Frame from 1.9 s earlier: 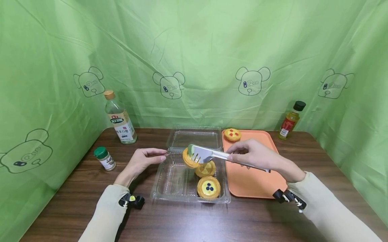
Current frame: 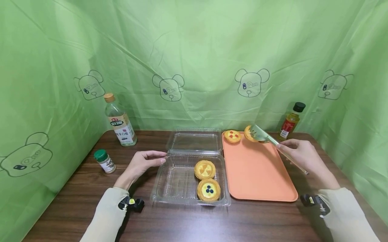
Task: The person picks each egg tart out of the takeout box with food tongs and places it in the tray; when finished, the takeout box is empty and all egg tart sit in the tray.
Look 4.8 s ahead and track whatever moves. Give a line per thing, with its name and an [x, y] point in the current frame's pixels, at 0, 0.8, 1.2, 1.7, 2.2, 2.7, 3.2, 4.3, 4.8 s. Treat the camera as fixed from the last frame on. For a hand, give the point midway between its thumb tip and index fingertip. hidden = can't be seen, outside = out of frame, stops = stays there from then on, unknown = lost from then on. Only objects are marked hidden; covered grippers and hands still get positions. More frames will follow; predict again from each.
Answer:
metal food tongs: [276, 145] [280, 148] [280, 148] [287, 147] [273, 144] [250, 156] [238, 162] [223, 166] [225, 167]
egg tart with yellow fruit wedges: [205, 170] [205, 170] [205, 170] [205, 170] [205, 170] [205, 170] [205, 170] [193, 172] [192, 172]
egg tart with blueberries: [209, 191] [209, 191] [209, 191] [209, 191] [209, 191] [209, 191] [209, 191] [201, 191] [200, 189]
right hand: [279, 146] [282, 148] [283, 149] [287, 145] [275, 144] [254, 157] [240, 166] [223, 169] [224, 170]

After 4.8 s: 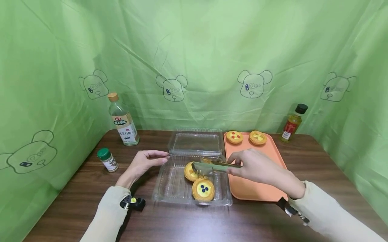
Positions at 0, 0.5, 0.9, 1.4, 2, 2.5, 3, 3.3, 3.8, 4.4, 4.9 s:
metal food tongs: [227, 167] [223, 171] [222, 171] [222, 167] [239, 155] [258, 153] [266, 155] [268, 158] [269, 159] [270, 158] [273, 155]
egg tart with yellow fruit wedges: [195, 171] [192, 172] [191, 171] [190, 167] [204, 146] [225, 140] [236, 143] [238, 147] stops
right hand: [227, 170] [222, 171] [221, 172] [221, 169] [240, 157] [260, 154] [267, 157] [268, 160] [268, 161] [271, 160] [274, 154]

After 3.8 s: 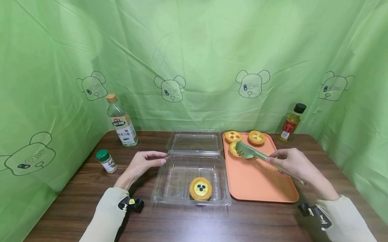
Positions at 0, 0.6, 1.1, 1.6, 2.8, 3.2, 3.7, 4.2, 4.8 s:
metal food tongs: [267, 159] [269, 158] [272, 154] [255, 157] [229, 175] [226, 177] [225, 179] [226, 180] [230, 177]
right hand: [267, 161] [269, 160] [273, 154] [258, 158] [234, 177] [231, 179] [229, 180] [229, 181] [231, 179]

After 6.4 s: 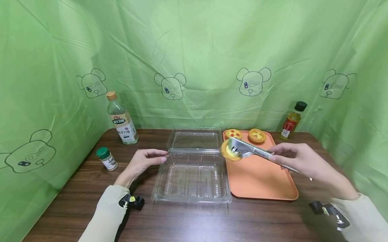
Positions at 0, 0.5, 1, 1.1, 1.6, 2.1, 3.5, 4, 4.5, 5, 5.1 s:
metal food tongs: [267, 155] [280, 154] [292, 154] [293, 154] [296, 156] [292, 159] [295, 157] [297, 154] [298, 153] [301, 151] [301, 151]
egg tart with blueberries: [232, 150] [246, 145] [258, 142] [259, 143] [263, 146] [261, 149] stops
right hand: [270, 157] [284, 155] [295, 154] [297, 154] [298, 156] [295, 158] [298, 157] [301, 155] [303, 154] stops

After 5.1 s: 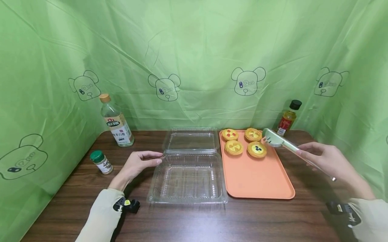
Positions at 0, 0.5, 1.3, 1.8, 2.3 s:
metal food tongs: [296, 150] [299, 149] [306, 148] [307, 155] [307, 158]
right hand: [300, 150] [303, 149] [312, 150] [314, 157] [313, 160]

